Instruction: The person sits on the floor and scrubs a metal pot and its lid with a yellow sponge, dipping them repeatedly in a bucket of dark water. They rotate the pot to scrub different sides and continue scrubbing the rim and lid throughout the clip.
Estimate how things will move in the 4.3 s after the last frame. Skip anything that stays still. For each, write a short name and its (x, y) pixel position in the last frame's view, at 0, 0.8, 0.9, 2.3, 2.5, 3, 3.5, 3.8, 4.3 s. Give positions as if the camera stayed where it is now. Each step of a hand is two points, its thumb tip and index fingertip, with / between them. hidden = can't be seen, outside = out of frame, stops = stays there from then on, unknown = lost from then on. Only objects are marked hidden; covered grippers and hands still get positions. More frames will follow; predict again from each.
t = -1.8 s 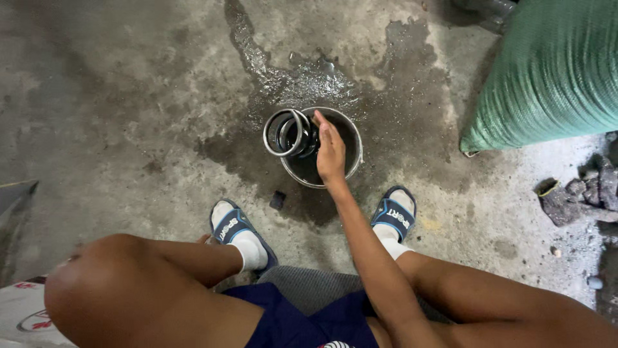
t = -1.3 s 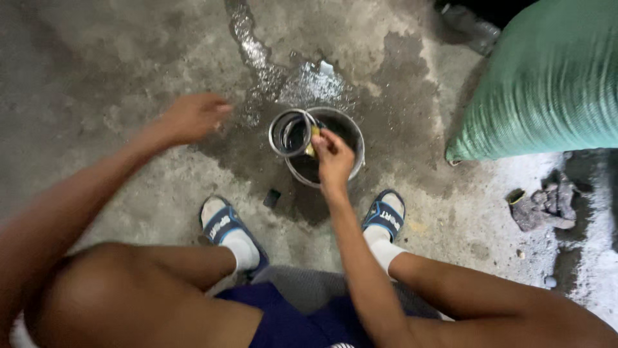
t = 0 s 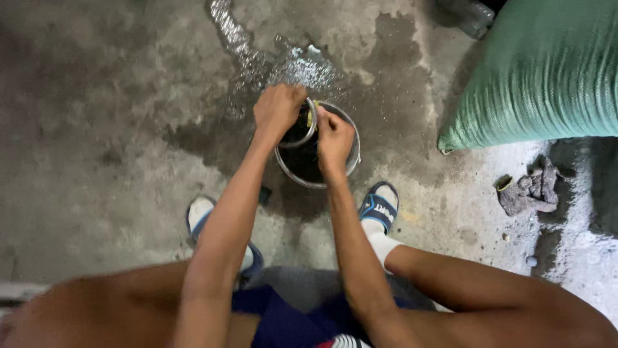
black metal coil spring: (298, 130) (300, 125) (300, 124) (293, 150) (293, 150) (293, 150) (293, 150) (293, 150) (295, 137)
yellow sponge: (313, 113) (312, 143) (312, 142) hidden hidden hidden (354, 156) (351, 134) hidden
small dark piece of sandpaper: (265, 195) hidden hidden (264, 195) (301, 207) (316, 181) (334, 150) (347, 128) hidden
left hand: (301, 86)/(294, 98) (304, 84)/(299, 97) (303, 84)/(299, 97) (260, 200)/(258, 194) (305, 206)/(304, 203) (349, 161)/(348, 158) (351, 154)/(351, 148) (338, 138)/(349, 112) (280, 118)/(284, 119)
right hand: (320, 112)/(317, 111) (325, 130)/(322, 124) (325, 130)/(319, 125) (342, 151)/(332, 140) (330, 166)/(327, 160) (372, 143)/(367, 133) (362, 139)/(348, 145) (350, 134)/(346, 126) (318, 132)/(313, 147)

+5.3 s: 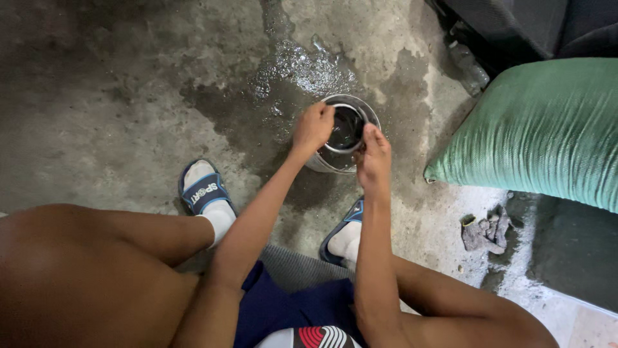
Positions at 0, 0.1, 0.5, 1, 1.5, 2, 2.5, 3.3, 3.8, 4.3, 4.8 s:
black metal coil spring: (345, 130) (346, 132) (335, 127) (324, 122) (323, 117) (323, 117) (319, 116) (318, 116) (313, 112) (311, 116) (306, 123)
yellow sponge: hidden hidden hidden (333, 137) (328, 135) (323, 133) (325, 107) (313, 108) (306, 109) hidden hidden
left hand: (330, 105)/(330, 114) (342, 104)/(336, 109) (344, 94)/(336, 102) (335, 91)/(329, 94) (323, 86)/(317, 99) (321, 84)/(319, 96) (318, 87)/(314, 89) (316, 88)/(313, 92) (304, 81)/(301, 88) (297, 83)/(295, 93) (293, 95)/(298, 99)
right hand: (369, 127)/(361, 128) (370, 134)/(361, 135) (357, 138)/(344, 133) (339, 125)/(334, 139) (344, 127)/(337, 132) (328, 135)/(331, 130) (326, 109)/(329, 103) (323, 116)/(322, 118) (316, 102)/(307, 111) (310, 99)/(309, 101) (306, 100)/(303, 104)

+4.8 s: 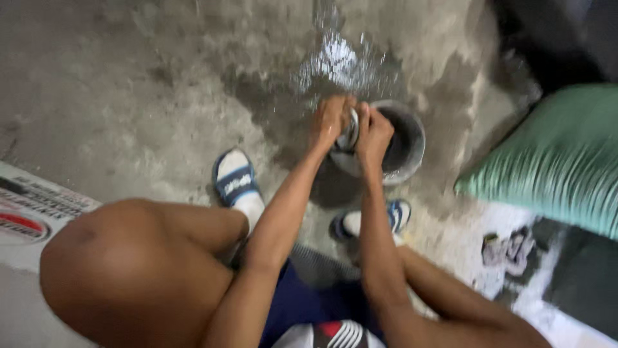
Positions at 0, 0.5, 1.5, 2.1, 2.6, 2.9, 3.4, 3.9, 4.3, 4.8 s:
black metal coil spring: (355, 131) (365, 135) (372, 130) (368, 133) stops
yellow sponge: hidden hidden (381, 144) (373, 124) (372, 117) (369, 117) (364, 117) (369, 119) (373, 122) (374, 130)
left hand: (347, 101)/(350, 104) (359, 102)/(354, 110) (362, 98)/(353, 112) (361, 100)/(352, 112) (360, 95)/(356, 104) (360, 94)/(349, 109) (360, 95)/(349, 110) (359, 99)/(352, 115) (351, 101)/(350, 112) (361, 88)/(350, 102)
right hand: (364, 112)/(359, 114) (378, 125)/(374, 133) (387, 144)/(379, 146) (381, 122)/(373, 125) (380, 120)/(373, 122) (384, 128)/(373, 134) (373, 112)/(366, 126) (374, 117)/(366, 125) (378, 123)/(371, 123) (384, 140)/(374, 138)

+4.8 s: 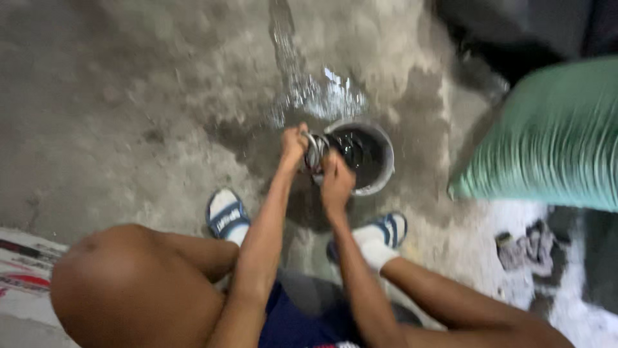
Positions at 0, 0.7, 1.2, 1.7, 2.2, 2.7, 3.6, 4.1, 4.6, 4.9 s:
black metal coil spring: (326, 152) (326, 146) (322, 148) (319, 151) (323, 153) (323, 154) (329, 158) (328, 155) (328, 153) (349, 144)
yellow sponge: (327, 144) (331, 153) (329, 148) hidden hidden hidden (340, 143) (352, 147) (363, 151) (367, 154)
left hand: (311, 112)/(308, 126) (324, 118)/(317, 128) (319, 118)/(317, 124) (317, 118)/(315, 128) (316, 120)/(315, 133) (312, 120)/(309, 131) (323, 124)/(328, 136) (309, 116)/(318, 128) (304, 118)/(315, 118) (332, 118)/(337, 114)
right hand: (333, 150)/(328, 151) (337, 139)/(336, 142) (334, 138)/(332, 147) (331, 133)/(328, 141) (326, 136)/(325, 143) (335, 136)/(332, 134) (335, 133)/(338, 146) (354, 179)/(361, 178) (366, 144)/(363, 143) (380, 142)/(377, 137)

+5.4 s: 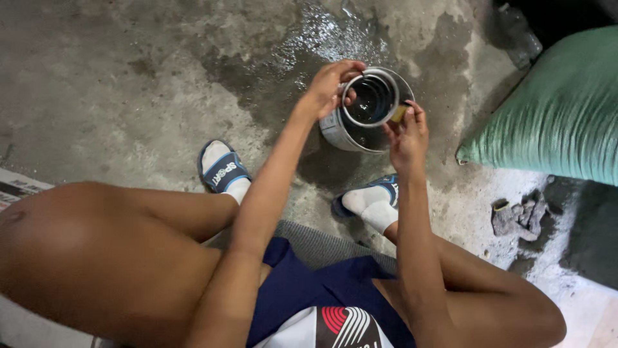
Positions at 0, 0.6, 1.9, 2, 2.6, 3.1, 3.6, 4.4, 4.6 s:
black metal coil spring: (369, 101) (359, 113) (355, 113) (354, 113) (351, 112) (355, 109) (345, 87) (345, 93) (346, 94)
yellow sponge: (398, 114) hidden hidden hidden (365, 128) (363, 121) (359, 85) hidden hidden
left hand: (350, 62)/(363, 68) (359, 83)/(365, 84) (364, 81)/(351, 91) (364, 82)/(352, 91) (362, 82)/(348, 92) (362, 76)/(355, 83) (345, 47)/(337, 64) (329, 48)/(323, 64) (324, 49)/(319, 67)
right hand: (412, 109)/(407, 103) (390, 114)/(384, 106) (385, 118)/(387, 104) (382, 115)/(389, 100) (381, 127)/(369, 119) (364, 126)/(365, 120) (361, 87)/(364, 82) (342, 89)/(342, 93) (340, 88)/(338, 93)

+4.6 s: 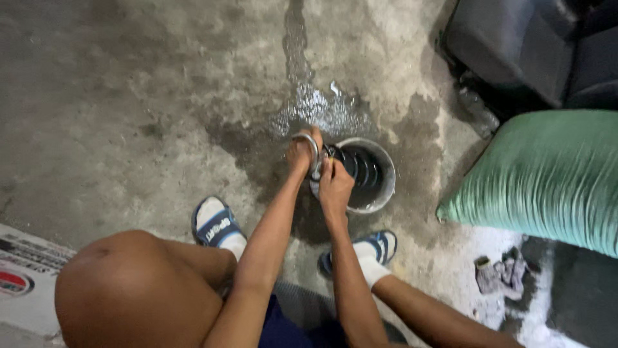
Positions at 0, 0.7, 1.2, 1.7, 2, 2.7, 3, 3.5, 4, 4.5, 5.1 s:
black metal coil spring: (333, 161) (326, 161) (331, 166) (331, 169) (327, 170) (328, 172) (323, 173) (325, 172) stops
left hand: (315, 126)/(310, 137) (314, 128)/(309, 142) (313, 128)/(312, 143) (318, 132)/(314, 146) (319, 137)/(313, 148) (313, 136)/(307, 148) (310, 138)/(304, 149) (315, 140)/(311, 151) (312, 135)/(307, 149) (310, 133)/(308, 154) (325, 132)/(319, 153)
right hand: (328, 160)/(326, 163) (337, 158)/(338, 153) (338, 168)/(335, 173) (340, 178)/(338, 187) (334, 155)/(332, 156) (332, 176)/(329, 179) (322, 152)/(323, 160) (331, 149)/(330, 157) (337, 161)/(334, 167) (332, 148)/(332, 160) (339, 171)/(340, 159)

